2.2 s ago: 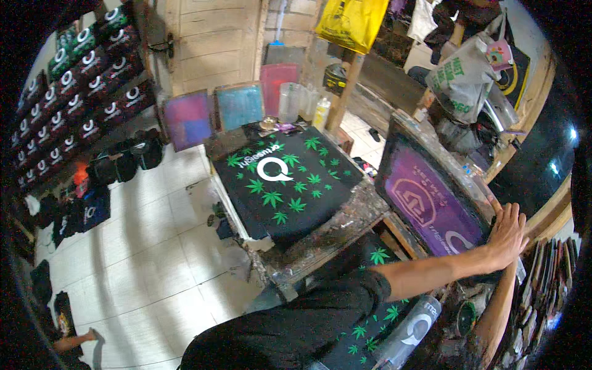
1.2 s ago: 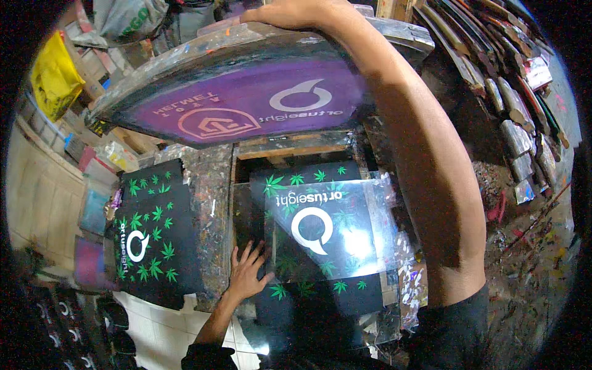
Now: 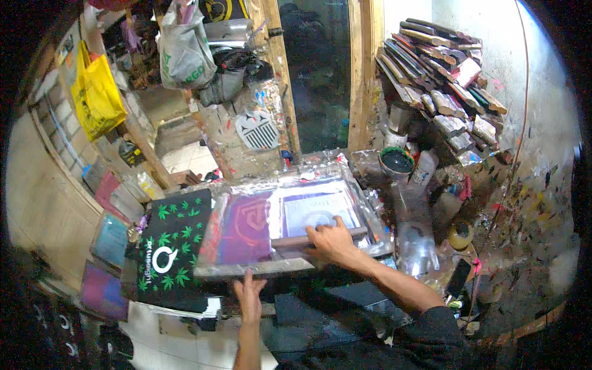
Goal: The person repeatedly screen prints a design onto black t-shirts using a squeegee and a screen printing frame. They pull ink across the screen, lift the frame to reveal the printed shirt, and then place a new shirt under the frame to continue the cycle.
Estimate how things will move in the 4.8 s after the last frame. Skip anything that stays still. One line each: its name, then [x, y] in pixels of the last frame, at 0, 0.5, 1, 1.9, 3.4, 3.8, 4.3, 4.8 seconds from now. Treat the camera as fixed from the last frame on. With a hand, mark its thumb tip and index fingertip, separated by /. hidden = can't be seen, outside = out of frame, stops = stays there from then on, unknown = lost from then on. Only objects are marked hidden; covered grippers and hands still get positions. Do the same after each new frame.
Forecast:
purple screen printing frame: [289, 225] [288, 233] [290, 236] [292, 243] [296, 235] [290, 202] [274, 141] [267, 149]
wooden squeegee: [319, 239] [319, 222] [309, 212] [314, 208] [325, 259] [316, 197] [280, 98] [283, 103]
black leaf-print shirt: [328, 296] [328, 296] [328, 296] [328, 296] [328, 296] [328, 296] [328, 296] [322, 251]
left hand: [244, 268]/[241, 267] [261, 289]/[259, 292] [263, 290]/[261, 292] [261, 298]/[259, 300] [256, 288]/[256, 291] [228, 253]/[225, 248] [290, 205]/[281, 196] [275, 213]/[275, 202]
right hand: [306, 244]/[311, 229] [314, 228]/[312, 221] [304, 221]/[307, 209] [305, 215]/[312, 204] [313, 266]/[319, 252] [294, 207]/[321, 193] [272, 101]/[303, 96] [275, 103]/[305, 100]

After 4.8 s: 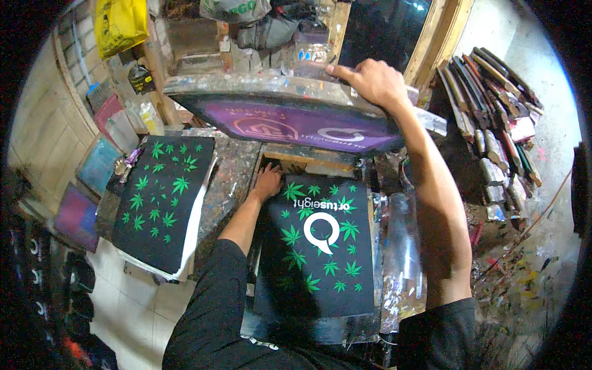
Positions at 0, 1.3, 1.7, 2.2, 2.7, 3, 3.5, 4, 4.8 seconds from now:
purple screen printing frame: [301, 118] [302, 102] [309, 115] [308, 113] [307, 111] [304, 108] [299, 174] [289, 214] [289, 215]
wooden squeegee: [338, 74] [336, 41] [341, 69] [340, 66] [339, 63] [339, 61] [347, 167] [318, 253] [313, 244]
black leaf-print shirt: [316, 242] [163, 193] [163, 193] [163, 193] [163, 193] [163, 193] [163, 193] [163, 193] hidden
black leaf-print shirt: [164, 199] [164, 199] [304, 236] [311, 244] [313, 243] [315, 242] [300, 292] stops
left hand: [278, 185]/[281, 173] [329, 132]/[307, 115] [353, 289]/[354, 268] [271, 269]/[273, 247] [274, 276]/[270, 258] [274, 275]/[272, 251] [245, 217]/[230, 197] [245, 267]/[241, 263] [295, 248]/[285, 226]
right hand: [330, 71]/[361, 81] [329, 49]/[358, 56] [328, 63]/[360, 70] unknown

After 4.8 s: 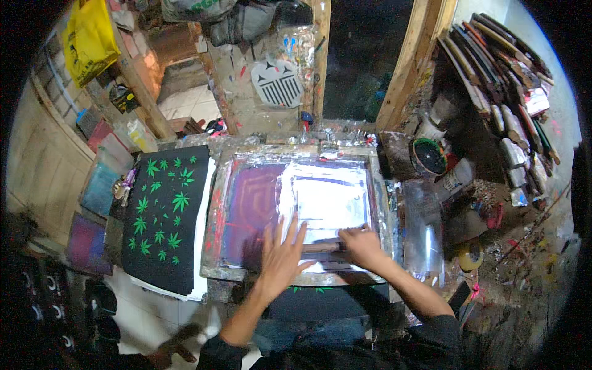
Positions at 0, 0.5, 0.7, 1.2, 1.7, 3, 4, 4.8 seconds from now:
purple screen printing frame: [296, 215] [296, 215] [296, 215] [296, 215] [296, 215] [293, 120] [291, 101] [292, 102]
wooden squeegee: [328, 245] [322, 178] [326, 229] [329, 172] [330, 240] [346, 73] [348, 41] [331, 40]
black leaf-print shirt: [324, 298] [324, 298] [324, 298] [324, 298] [324, 298] [324, 242] [128, 236] [128, 236]
left hand: [309, 255]/[296, 234] [310, 186]/[295, 175] [309, 239]/[293, 227] [316, 180]/[302, 166] [312, 248]/[300, 234] [288, 220]/[273, 201] [188, 224]/[175, 222] [193, 228]/[180, 225]
right hand: [341, 248]/[342, 236] [342, 182]/[346, 171] [353, 228]/[356, 220] [347, 179]/[355, 167] [361, 243]/[364, 237] [331, 75]/[365, 75] [343, 38]/[374, 48] [324, 41]/[355, 40]

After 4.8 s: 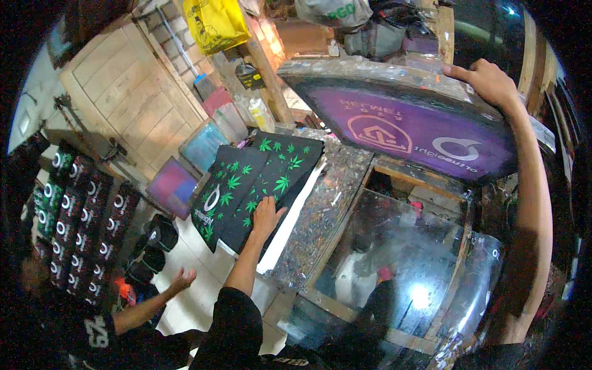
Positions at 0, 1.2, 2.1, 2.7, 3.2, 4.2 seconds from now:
wooden squeegee: [453, 72] [466, 76] [459, 77] [457, 84] stops
black leaf-print shirt: [273, 185] [258, 190] [260, 187] [259, 185] [239, 180] [390, 276]
left hand: [285, 210]/[274, 203] [251, 190]/[245, 189] [293, 185]/[291, 184] [292, 181]/[290, 176] [264, 169]/[263, 167] [373, 285]/[366, 264]
right hand: [446, 72]/[473, 77] [460, 71]/[485, 85] [452, 74]/[478, 90] [446, 78]/[474, 95] [450, 77]/[476, 90] [439, 76]/[466, 76]

